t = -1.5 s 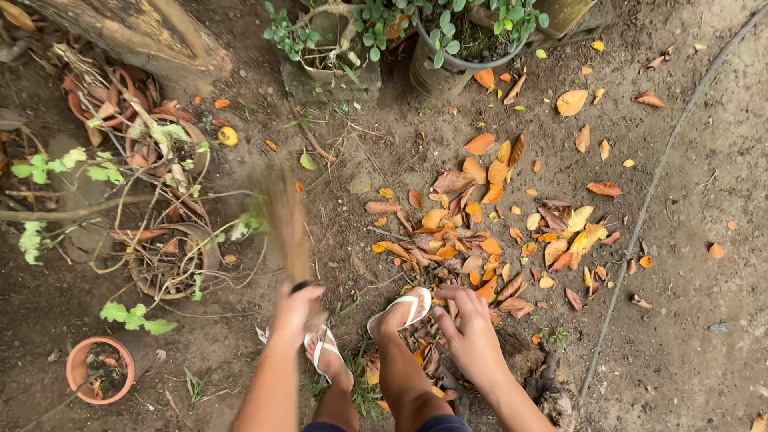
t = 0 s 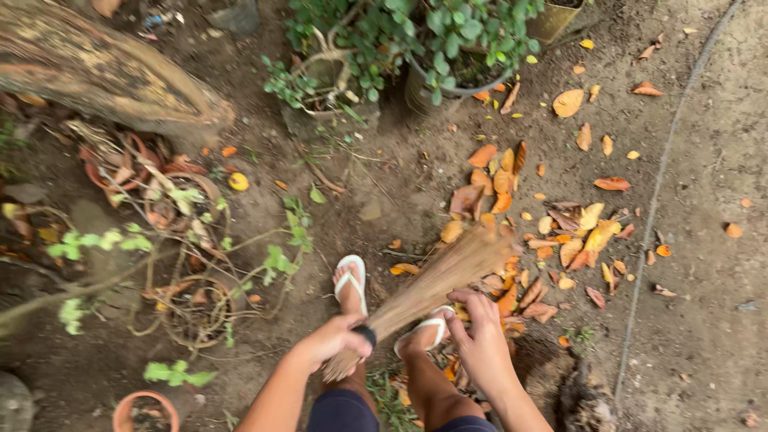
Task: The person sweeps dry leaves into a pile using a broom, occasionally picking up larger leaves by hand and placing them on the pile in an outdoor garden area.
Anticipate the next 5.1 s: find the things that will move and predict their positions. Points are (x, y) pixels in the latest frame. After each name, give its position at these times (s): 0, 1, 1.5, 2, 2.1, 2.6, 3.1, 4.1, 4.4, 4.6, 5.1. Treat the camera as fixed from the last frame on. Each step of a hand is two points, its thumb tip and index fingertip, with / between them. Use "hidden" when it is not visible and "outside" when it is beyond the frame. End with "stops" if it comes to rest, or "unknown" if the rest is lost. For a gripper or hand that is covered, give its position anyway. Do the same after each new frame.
stick broom with black band: (420, 294) (415, 292) (572, 339) (735, 344) (746, 358) outside outside (734, 423) (603, 415) (570, 396) outside
left hand: (363, 350)/(368, 325) (365, 383)/(383, 359) (458, 402)/(480, 345) (666, 394)/(653, 371) (680, 352)/(674, 310) (693, 289)/(672, 260) (745, 222)/(726, 206) (713, 296)/(684, 267) (644, 311)/(617, 288) (611, 301)/(584, 285) (584, 366)/(628, 357)
right hand: (449, 315)/(453, 300) (459, 370)/(464, 354) (570, 415)/(566, 403) (667, 353)/(643, 345) (679, 382)/(676, 369) outside outside (678, 333)/(664, 331) (596, 354)/(587, 361) (568, 359)/(550, 357) (602, 395)/(568, 389)

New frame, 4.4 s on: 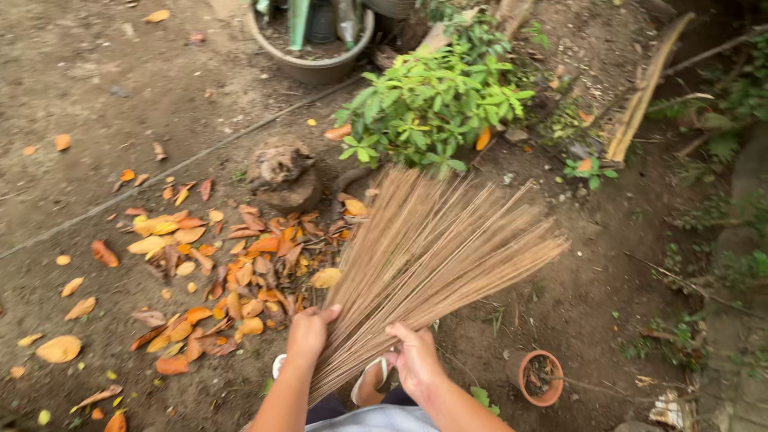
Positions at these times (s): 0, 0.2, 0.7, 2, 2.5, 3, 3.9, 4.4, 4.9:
stick broom with black band: (408, 286) (410, 295) (428, 272) (572, 192) (505, 166) (529, 150) (544, 187) (551, 173) (562, 169)
left hand: (336, 306)/(329, 317) (339, 314)/(338, 325) (400, 325)/(368, 296) (539, 203)/(505, 204) (509, 193)/(496, 197) (539, 158)/(538, 165) (568, 183)/(558, 188) (580, 166)/(568, 171) (590, 168)/(576, 171)
right hand: (390, 327)/(392, 315) (403, 333)/(404, 327) (405, 305)/(408, 301) (573, 189)/(557, 200) (574, 171)/(566, 175) (597, 160)/(588, 161) (633, 132)/(620, 137) (636, 140)/(624, 144) (616, 145)/(606, 148)

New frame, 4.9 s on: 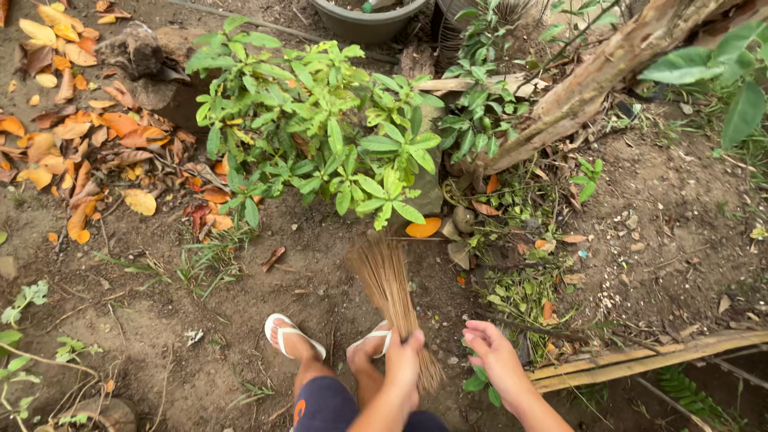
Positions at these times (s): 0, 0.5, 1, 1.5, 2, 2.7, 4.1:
stick broom with black band: (395, 306) (348, 296) (355, 264) (331, 238) (281, 264) (210, 298) (144, 238)
large orange leaf: (422, 227) (422, 227) (422, 227) (369, 220) (319, 214) (238, 247) (153, 242)
left hand: (419, 335)/(412, 322) (369, 328)/(359, 316) (399, 296)/(387, 286) (377, 261)/(369, 254) (301, 301)/(294, 288) (194, 316)/(198, 314) (139, 268)/(146, 268)
right hand: (470, 336)/(466, 325) (434, 295)/(435, 288) (410, 263)/(414, 250) (404, 220)/(407, 212) (333, 235)/(328, 216) (313, 278)/(326, 283) (218, 237)/(210, 225)

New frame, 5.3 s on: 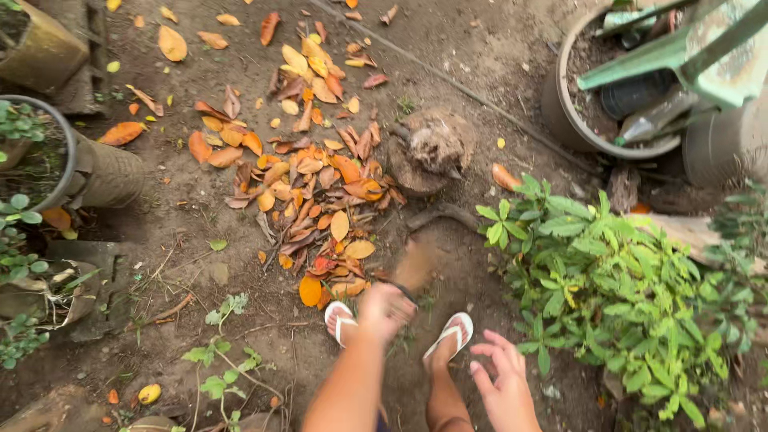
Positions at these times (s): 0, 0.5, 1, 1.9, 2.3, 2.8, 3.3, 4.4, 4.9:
stick broom with black band: (408, 276) (433, 323) (351, 267) (307, 295) (303, 418) outside outside (388, 414) outside
left hand: (397, 284)/(397, 288) (425, 334)/(428, 332) (324, 314)/(328, 297) (322, 377)/(310, 336) outside outside outside (435, 411)/(427, 408) (381, 425)/(370, 431)
right hand: (472, 367)/(473, 351) (467, 362)/(470, 349) (439, 362)/(439, 345) (404, 359)/(403, 341) (408, 383)/(400, 368) outside outside outside (462, 388)/(448, 369)

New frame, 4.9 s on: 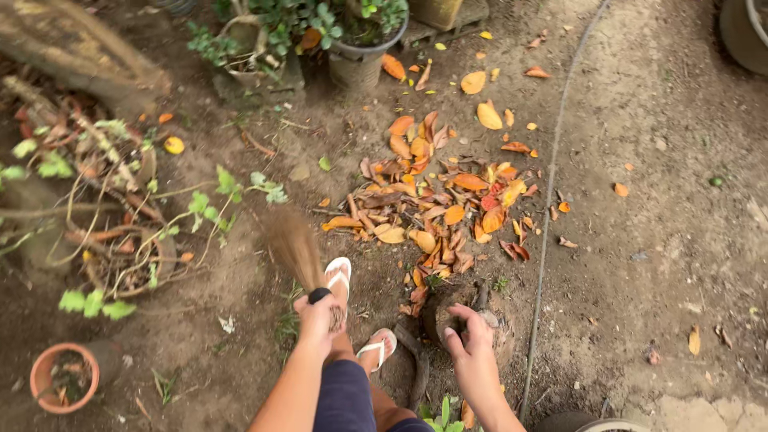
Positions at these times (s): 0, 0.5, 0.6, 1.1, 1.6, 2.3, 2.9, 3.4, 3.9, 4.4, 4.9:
stick broom with black band: (306, 266) (432, 242) (387, 241) (380, 214) (263, 176) (291, 156) (439, 141) (444, 126) (363, 95) (435, 95) (467, 74)
left hand: (337, 299)/(319, 295) (405, 292)/(407, 283) (367, 295)/(366, 281) (379, 258)/(368, 247) (305, 205)/(282, 203) (317, 190)/(298, 190) (417, 182)/(415, 171) (436, 158)/(423, 153) (385, 122)/(377, 126) (416, 123)/(412, 113) (444, 90)/(434, 89)
right hand: (449, 335)/(455, 314) (440, 305)/(448, 288) (430, 297)/(438, 279) (403, 252)/(410, 233) (399, 226)/(407, 209) (423, 192)/(429, 175) (468, 159)/(473, 143) (492, 139)/(494, 127) (505, 124)/(508, 116) (484, 108)/(489, 97) (486, 74)/(491, 65)

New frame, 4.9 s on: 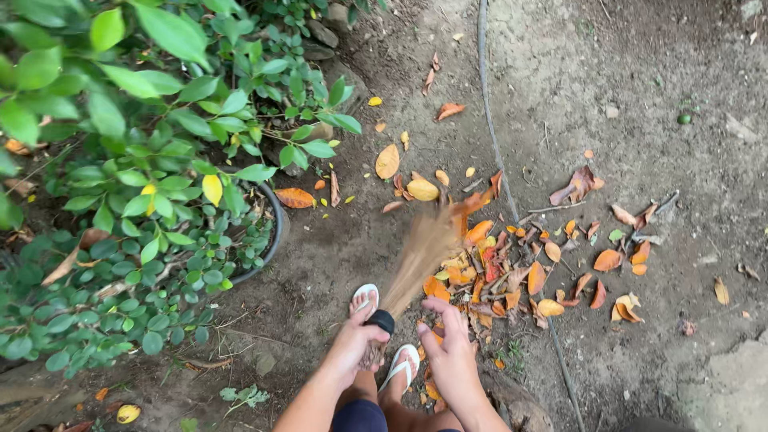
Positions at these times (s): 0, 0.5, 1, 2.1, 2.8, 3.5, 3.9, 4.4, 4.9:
stick broom with black band: (406, 282) (361, 257) (330, 230) (266, 213) (289, 250) (310, 218) (308, 199) (324, 203) (340, 213)
left hand: (383, 333)/(376, 302) (371, 297)/(357, 279) (371, 295)/(334, 277) (304, 237)/(296, 240) (312, 301)/(297, 288) (325, 257)/(314, 248) (318, 254)/(308, 232) (314, 257)/(301, 227) (317, 272)/(307, 241)
right hand: (421, 329)/(425, 307) (418, 327)/(421, 306) (419, 329)/(422, 306) (427, 320)/(425, 301) (427, 321)/(424, 303) (442, 328)/(438, 313) (451, 320)/(447, 305) (453, 315)/(451, 301) (461, 319)/(458, 302)

